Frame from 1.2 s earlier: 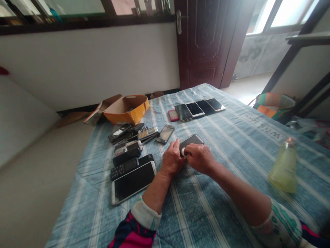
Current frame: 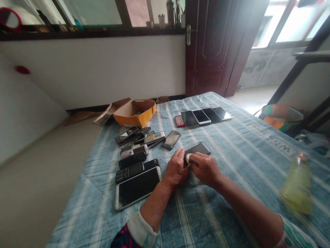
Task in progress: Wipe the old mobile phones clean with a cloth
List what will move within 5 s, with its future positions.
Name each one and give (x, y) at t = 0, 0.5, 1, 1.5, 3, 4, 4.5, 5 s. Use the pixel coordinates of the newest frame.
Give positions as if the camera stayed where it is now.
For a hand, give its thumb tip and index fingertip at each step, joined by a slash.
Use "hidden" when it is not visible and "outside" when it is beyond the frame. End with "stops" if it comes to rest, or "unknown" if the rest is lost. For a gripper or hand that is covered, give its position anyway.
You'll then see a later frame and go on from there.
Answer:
right hand: (195, 162)/(190, 164) (194, 162)/(189, 165) (197, 157)/(191, 157) (193, 163)/(187, 166) (194, 166)/(188, 169) (195, 161)/(190, 163) (195, 161)/(185, 158) (196, 157)/(191, 157)

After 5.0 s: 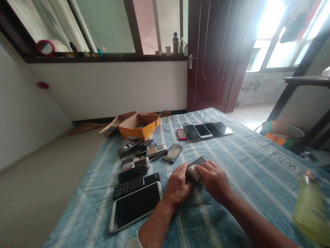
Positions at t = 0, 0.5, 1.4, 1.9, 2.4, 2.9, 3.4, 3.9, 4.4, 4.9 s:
right hand: (199, 172)/(194, 172) (198, 181)/(193, 181) (195, 181)/(190, 182) (201, 174)/(196, 175) (200, 174)/(199, 178) (200, 182)/(193, 179) (198, 183)/(192, 183) (203, 173)/(197, 177) (196, 177)/(195, 180) (197, 174)/(194, 177)

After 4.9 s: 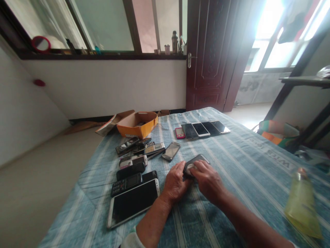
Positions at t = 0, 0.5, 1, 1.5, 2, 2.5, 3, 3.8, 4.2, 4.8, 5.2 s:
dark gray smartphone: (196, 165) (195, 165) (195, 165) (195, 165) (196, 165) (201, 172) (199, 171) (194, 168) (195, 167) (194, 166) (192, 168)
small white cloth: (190, 169) (201, 163) (192, 169) (199, 164) (198, 165) (201, 168) (205, 171) (197, 167) (200, 162) (200, 158) (191, 163)
left hand: (188, 179)/(187, 162) (189, 180)/(187, 162) (189, 178)/(187, 162) (189, 179)/(188, 162) (189, 180)/(189, 163) (202, 188)/(195, 165) (199, 186)/(194, 165) (190, 181)/(190, 165) (190, 181)/(187, 160) (188, 179)/(186, 160) (188, 178)/(186, 161)
right hand: (194, 172)/(191, 174) (203, 165)/(201, 169) (194, 172)/(194, 176) (202, 167)/(198, 169) (204, 169)/(196, 169) unknown

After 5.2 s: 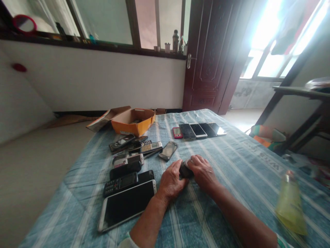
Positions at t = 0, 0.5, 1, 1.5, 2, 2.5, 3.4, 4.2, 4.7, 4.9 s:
dark gray smartphone: (189, 168) (192, 165) (192, 166) (191, 166) (192, 164) (188, 163) (190, 158) (185, 164) (188, 163) (189, 162)
small white cloth: (189, 163) (185, 170) (183, 173) (197, 163) (185, 170) (192, 160) (200, 152) (192, 159) (193, 160) (184, 164)
left hand: (185, 179)/(184, 161) (185, 177)/(184, 161) (182, 177)/(184, 162) (186, 180)/(184, 162) (185, 174)/(186, 164) (187, 168)/(187, 164) (184, 165)/(182, 161) (185, 168)/(185, 163) stops
right hand: (190, 167)/(187, 168) (189, 175)/(184, 174) (188, 177)/(185, 179) (205, 166)/(199, 170) (193, 174)/(186, 176) (198, 162)/(194, 166) (206, 153)/(200, 155) (197, 161)/(192, 165) (199, 163)/(195, 165) (188, 170)/(185, 169)

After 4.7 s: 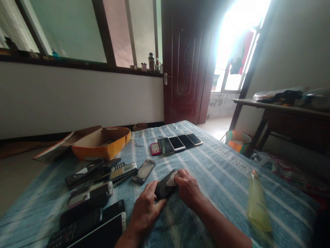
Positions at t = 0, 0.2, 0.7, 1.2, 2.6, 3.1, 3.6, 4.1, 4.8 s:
small white cloth: (172, 180) (162, 186) (170, 181) (163, 180) (177, 172) (181, 171) (181, 174) (181, 173) (180, 176)
left hand: (162, 198)/(161, 182) (163, 194)/(159, 181) (162, 195)/(159, 186) (161, 196)/(161, 181) (156, 198)/(162, 183) (158, 199)/(160, 183) (158, 199)/(159, 183) (157, 201)/(159, 184) (156, 203)/(158, 184)
right hand: (179, 182)/(175, 185) (167, 192)/(163, 192) (178, 182)/(173, 186) (169, 185)/(160, 180) (183, 173)/(175, 172) (188, 176)/(182, 178) (188, 176)/(182, 180) (187, 174)/(181, 179) (187, 177)/(182, 183)

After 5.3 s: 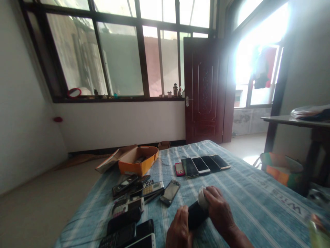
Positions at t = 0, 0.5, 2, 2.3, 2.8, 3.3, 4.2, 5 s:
dark gray smartphone: (196, 213) (194, 215) (196, 216) (194, 217) (193, 214) (189, 208) (195, 212) (195, 214)
small white cloth: (203, 199) (189, 204) (201, 203) (196, 206) (200, 202) (197, 204) (202, 197) (198, 200)
left hand: (183, 230)/(188, 207) (186, 224)/(188, 205) (188, 234)/(189, 206) (189, 228)/(186, 205) (189, 223)/(185, 202) (185, 209)/(182, 198) (194, 211)/(194, 202) (193, 210)/(195, 204)
right hand: (210, 197)/(200, 192) (195, 208)/(186, 210) (208, 201)/(200, 201) (203, 204)/(195, 203) (206, 199)/(200, 202) (203, 206)/(196, 209) (209, 195)/(199, 195) (204, 201)/(195, 199)

